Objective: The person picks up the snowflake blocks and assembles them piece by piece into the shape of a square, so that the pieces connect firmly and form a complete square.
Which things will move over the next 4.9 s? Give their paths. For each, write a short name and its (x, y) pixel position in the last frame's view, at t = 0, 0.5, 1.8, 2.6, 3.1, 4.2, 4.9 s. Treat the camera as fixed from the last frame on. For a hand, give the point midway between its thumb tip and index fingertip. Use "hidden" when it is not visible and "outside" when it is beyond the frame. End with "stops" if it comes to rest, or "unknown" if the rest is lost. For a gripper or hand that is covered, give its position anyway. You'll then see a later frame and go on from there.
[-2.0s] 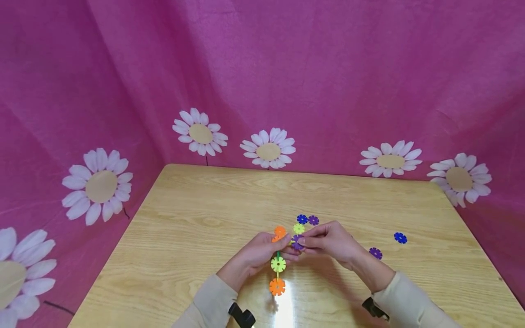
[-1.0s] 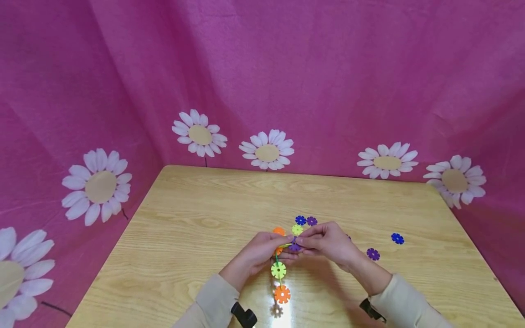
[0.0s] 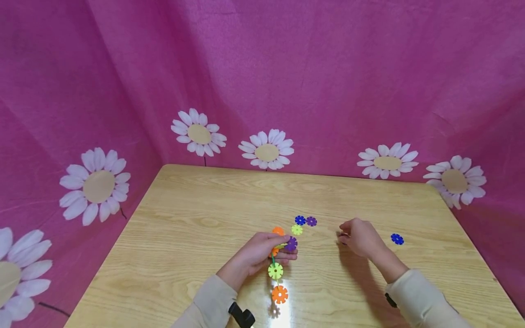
purple snowflake block: (344, 237) (343, 237) (326, 235) (310, 236) (305, 240) (300, 241) (298, 242)
right hand: (339, 231) (340, 235) (327, 232) (312, 233) (308, 237) (302, 239) (301, 241)

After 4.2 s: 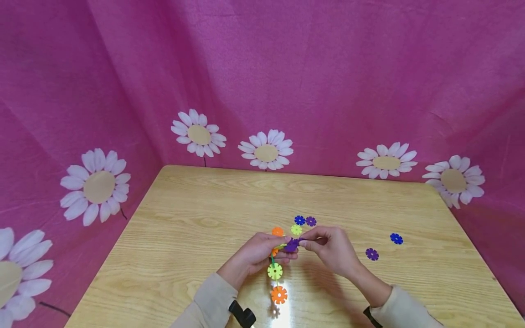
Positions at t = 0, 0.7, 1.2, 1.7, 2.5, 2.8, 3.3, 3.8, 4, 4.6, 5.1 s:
purple snowflake block: (372, 254) (372, 254) (372, 254) (372, 254) (373, 253) (373, 253) (373, 252) (365, 247) (354, 243) (327, 241) (314, 241)
right hand: (301, 239) (300, 241) (299, 239) (308, 232) (362, 250) (369, 249) (371, 249) (364, 238) (353, 235) (330, 233) (318, 232)

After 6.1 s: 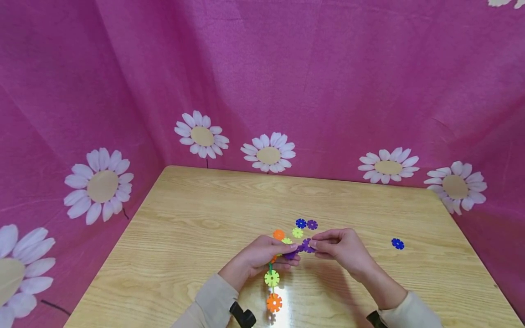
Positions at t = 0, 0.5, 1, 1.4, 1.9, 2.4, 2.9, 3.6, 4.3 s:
right hand: (313, 237) (311, 238) (310, 238) (311, 236) (312, 239) (310, 240) (309, 238) (365, 234) (389, 243)

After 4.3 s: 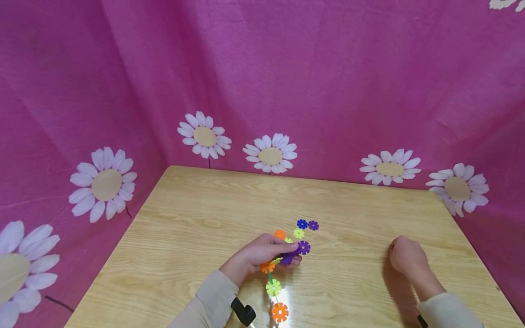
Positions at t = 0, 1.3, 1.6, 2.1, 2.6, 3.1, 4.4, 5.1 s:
blue snowflake block: hidden (393, 243) (393, 243) (385, 239) (343, 236) (321, 241) (312, 244) (314, 241)
right hand: (391, 244) (393, 239) (392, 238) (381, 236) (341, 232) (321, 235) (314, 240) (315, 236)

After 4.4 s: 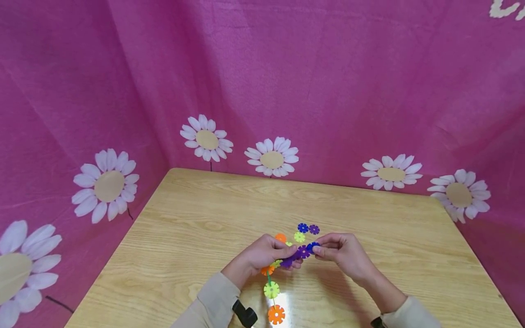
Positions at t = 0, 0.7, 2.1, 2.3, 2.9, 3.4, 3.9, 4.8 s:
right hand: (315, 244) (316, 240) (306, 240) (306, 239) (306, 238) (307, 237) (306, 238) (310, 235)

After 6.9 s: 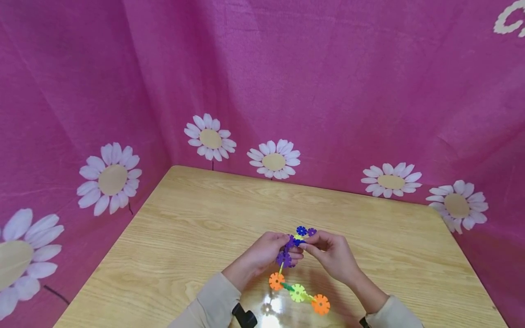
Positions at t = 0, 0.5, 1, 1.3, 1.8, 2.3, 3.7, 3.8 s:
purple snowflake block: (284, 260) (284, 260) (285, 268) (284, 269) (279, 269) stops
purple snowflake block: (287, 250) (287, 249) (285, 257) (283, 258) (278, 258) stops
purple snowflake block: (291, 241) (291, 240) (287, 251) (285, 251) (281, 251) stops
blue snowflake block: (299, 242) (297, 241) (294, 247) (293, 248) (290, 248) stops
right hand: (304, 242) (302, 241) (299, 245) (297, 244) (311, 229) stops

